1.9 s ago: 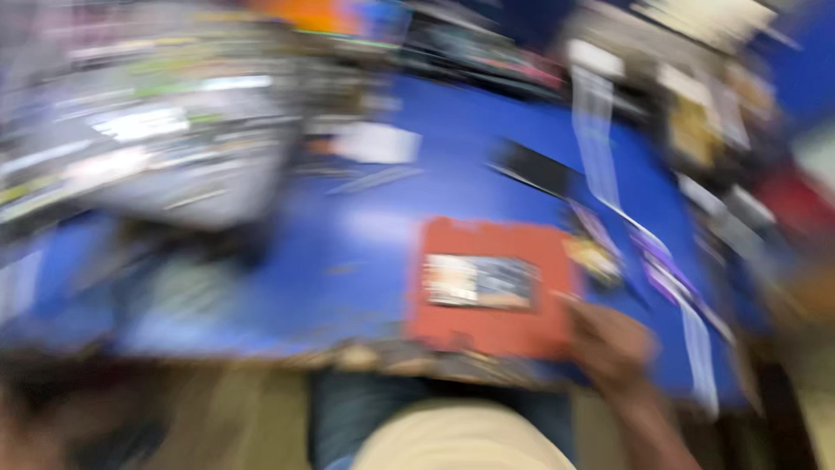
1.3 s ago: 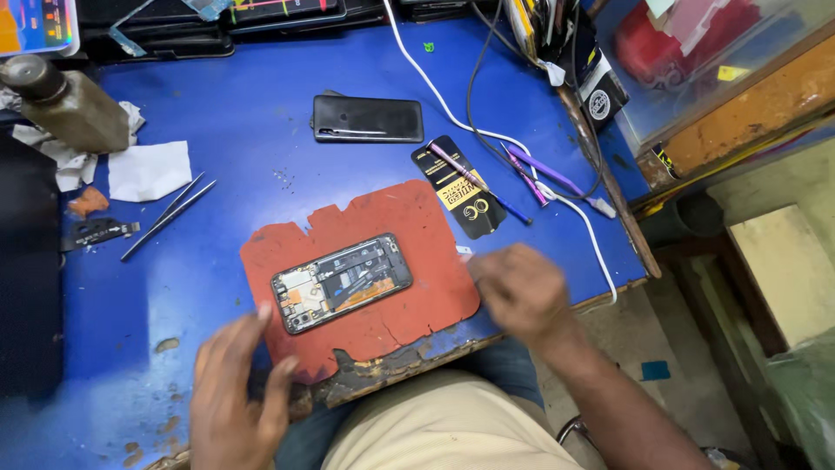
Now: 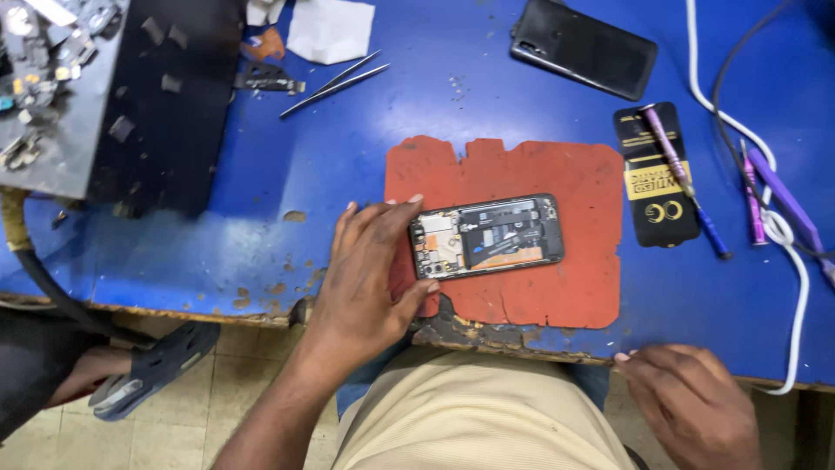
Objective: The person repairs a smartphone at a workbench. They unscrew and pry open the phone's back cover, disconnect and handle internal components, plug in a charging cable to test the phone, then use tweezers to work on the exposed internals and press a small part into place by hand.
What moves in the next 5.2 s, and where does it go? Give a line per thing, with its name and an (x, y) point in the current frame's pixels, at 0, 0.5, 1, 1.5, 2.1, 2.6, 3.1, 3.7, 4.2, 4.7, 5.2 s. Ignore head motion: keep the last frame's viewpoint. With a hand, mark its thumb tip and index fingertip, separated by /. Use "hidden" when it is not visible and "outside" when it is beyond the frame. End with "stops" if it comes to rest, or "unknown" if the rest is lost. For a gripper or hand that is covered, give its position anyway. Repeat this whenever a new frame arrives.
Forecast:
opened smartphone: (487, 236) (504, 256) stops
left hand: (431, 287)/(414, 200) (449, 292)/(444, 203) (452, 298)/(434, 191) (453, 298)/(440, 196) (453, 296)/(439, 197) (451, 295)/(440, 197) (451, 294)/(440, 197) (450, 297)/(441, 198) (449, 296)/(442, 198) (447, 295)/(442, 200) (449, 296)/(436, 191)
right hand: (628, 371)/(630, 354) (602, 308)/(602, 303) (489, 237)/(482, 224) (482, 238)/(477, 226) (481, 241)/(474, 229) (481, 243)/(474, 228) (478, 247)/(472, 235) (478, 249)/(472, 236) stops

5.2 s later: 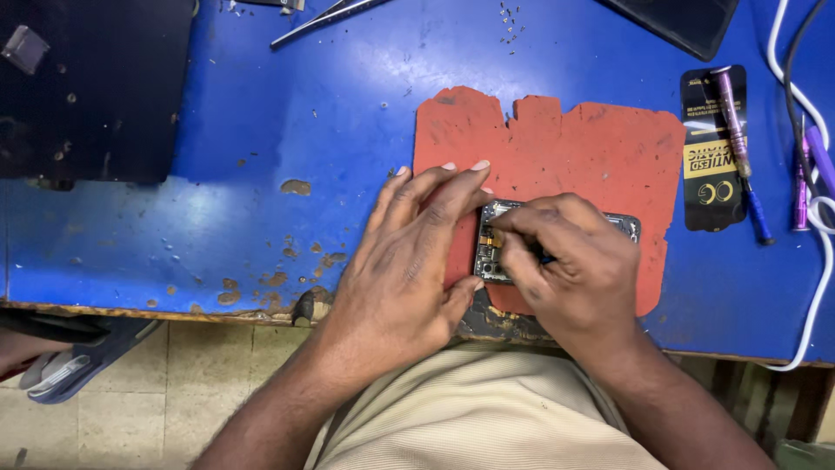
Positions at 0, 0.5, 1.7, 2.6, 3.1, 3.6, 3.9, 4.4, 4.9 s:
opened smartphone: (557, 245) (556, 245) (554, 244) (556, 241) (554, 243) (551, 242) (553, 243) (541, 239) (541, 239)
left hand: (474, 284)/(480, 161) (474, 284)/(477, 160) (472, 281)/(476, 161) (470, 280)/(476, 162) (468, 280)/(475, 160) (469, 281)/(477, 163) (464, 266)/(471, 175) (438, 207)/(451, 178) (440, 197)/(429, 192)
right hand: (513, 233)/(509, 217) (505, 231)/(503, 217) (503, 239)/(500, 227) (496, 258)/(495, 243) (494, 261)/(493, 247) (536, 249)/(538, 242) (645, 248)/(656, 254) (613, 266)/(620, 266) (607, 266)/(614, 258)

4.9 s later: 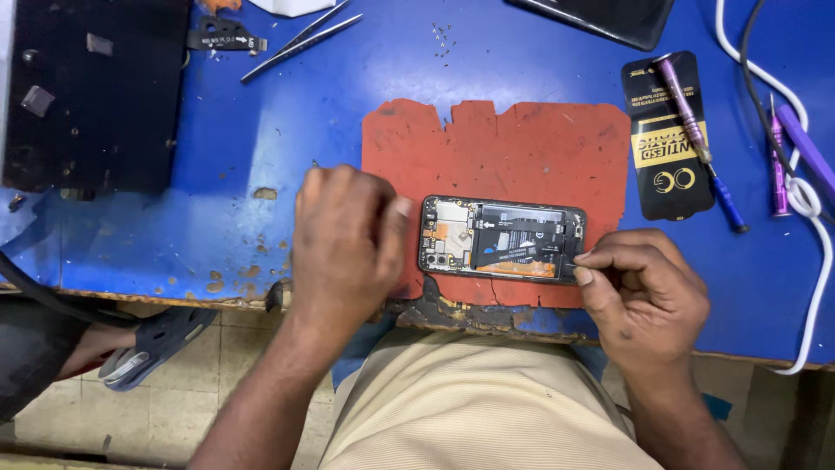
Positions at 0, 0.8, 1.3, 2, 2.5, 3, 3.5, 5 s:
opened smartphone: (502, 239) (502, 239) (505, 240) (495, 254) (452, 239) (458, 285) (447, 288) (426, 223)
small metal blade: (571, 265) (578, 261) (612, 253) (615, 232) (617, 218) stops
left hand: (404, 203)/(392, 199) (358, 185)/(364, 163) (469, 274)/(476, 190) (480, 299)/(473, 214) (461, 268)/(474, 213) (453, 304)/(472, 270) (447, 310)/(459, 283) (418, 309)/(420, 252)
right hand: (584, 265)/(589, 257) (592, 264)/(600, 256) (623, 250)/(628, 238) (514, 300)/(532, 234) (465, 299)/(500, 241) (490, 273)/(487, 258) (479, 281)/(480, 265) (472, 266)/(468, 213)

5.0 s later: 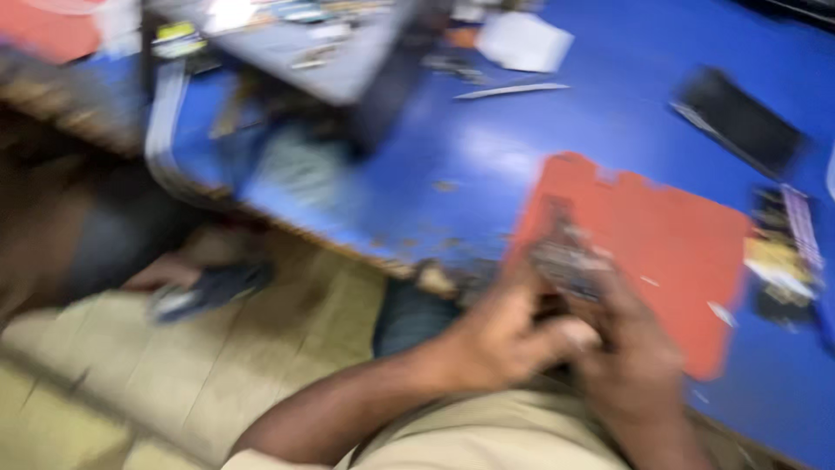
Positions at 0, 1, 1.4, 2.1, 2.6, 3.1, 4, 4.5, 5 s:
opened smartphone: (568, 261) (656, 264) (660, 265) (624, 236) (574, 233) (581, 233) (600, 244) (569, 251) (570, 251)
white charging cable: (162, 163) (221, 210) (241, 208) (310, 232) (302, 235) (289, 235) (319, 242) (334, 241) (295, 227)
white charging cable: (154, 159) (212, 211) (229, 206) (313, 227) (293, 225) (274, 220) (337, 236) (312, 207) (273, 161)
left hand: (576, 321)/(583, 278) (335, 273)/(346, 272) (398, 327)/(414, 334) (510, 293)/(497, 286) (515, 292)/(506, 284) (505, 287)/(493, 281) (489, 361)/(488, 365) (373, 330)/(377, 305) (512, 298)/(512, 240)
right hand: (585, 313)/(604, 265) (619, 303)/(611, 272) (663, 302)/(663, 234) (615, 267)/(608, 233) (580, 260)/(562, 247) (568, 264)/(563, 237) (549, 287)/(565, 259) (534, 291)/(546, 267) (544, 288)/(549, 269)

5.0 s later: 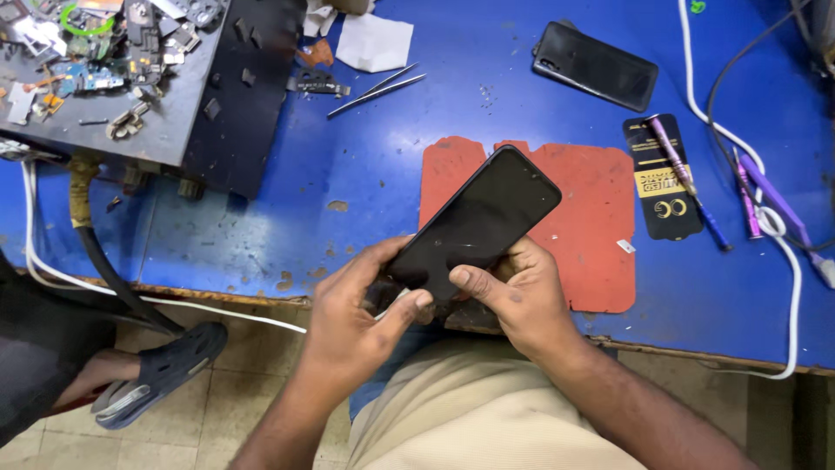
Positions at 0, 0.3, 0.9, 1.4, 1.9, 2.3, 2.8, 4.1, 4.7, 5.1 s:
opened smartphone: (470, 230) (473, 233) (459, 231) (427, 247) (431, 323) (432, 329) (431, 330) (441, 271) (446, 273) (458, 264)
white charging cable: (163, 300) (167, 302) (159, 306) (155, 302) (159, 300) (163, 300) (166, 301) (165, 303) (181, 302) (170, 304)
left hand: (426, 293)/(411, 238) (455, 303)/(403, 213) (450, 296)/(403, 216) (390, 266)/(390, 236) (382, 274)/(406, 322) (385, 278)/(409, 329) (388, 280)/(411, 329) (410, 282)/(421, 251) (407, 284)/(424, 252) (427, 304)/(428, 225)
right hand: (460, 271)/(461, 252) (453, 279)/(453, 257) (474, 273)/(474, 231) (519, 258)/(536, 202) (484, 318)/(500, 285) (474, 333)/(484, 317) (465, 359)/(479, 332) (486, 281)/(493, 264) (489, 285)/(494, 270) (500, 252)/(496, 230)

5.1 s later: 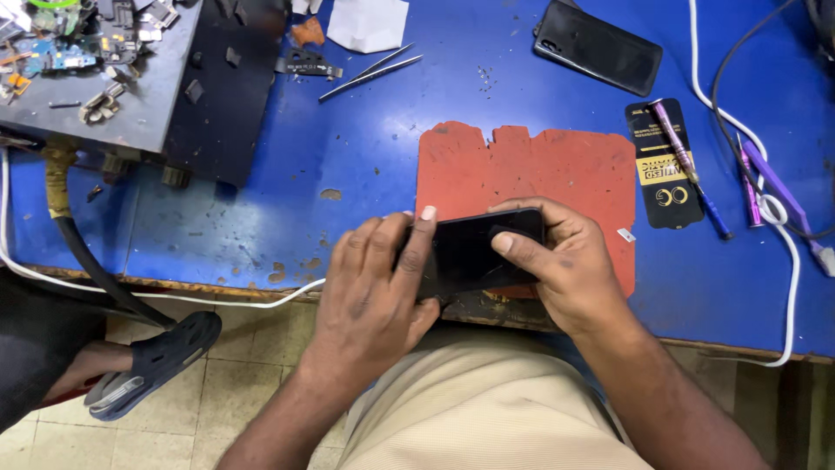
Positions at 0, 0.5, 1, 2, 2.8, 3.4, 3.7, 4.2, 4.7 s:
opened smartphone: (457, 253) (428, 217) (436, 238) (437, 242) (439, 246) (441, 249) stops
white charging cable: (157, 296) (138, 301) (147, 303) (147, 301) (153, 301) (155, 301) (154, 300) (161, 302) (169, 300)
left hand: (425, 294)/(426, 213) (411, 263)/(412, 238) (419, 276)/(429, 243) (427, 281)/(435, 252) (427, 285)/(436, 253) (423, 285)/(434, 252) (421, 286)/(433, 250) (439, 300)/(436, 257) (439, 305)/(436, 264)
right hand: (500, 241)/(495, 218) (517, 236)/(516, 217) (477, 244)/(478, 229) (472, 245)/(472, 230) (470, 247)/(474, 233) (478, 275)/(487, 263) (490, 261)/(512, 245) (474, 265)/(483, 238) (467, 295)/(473, 288)

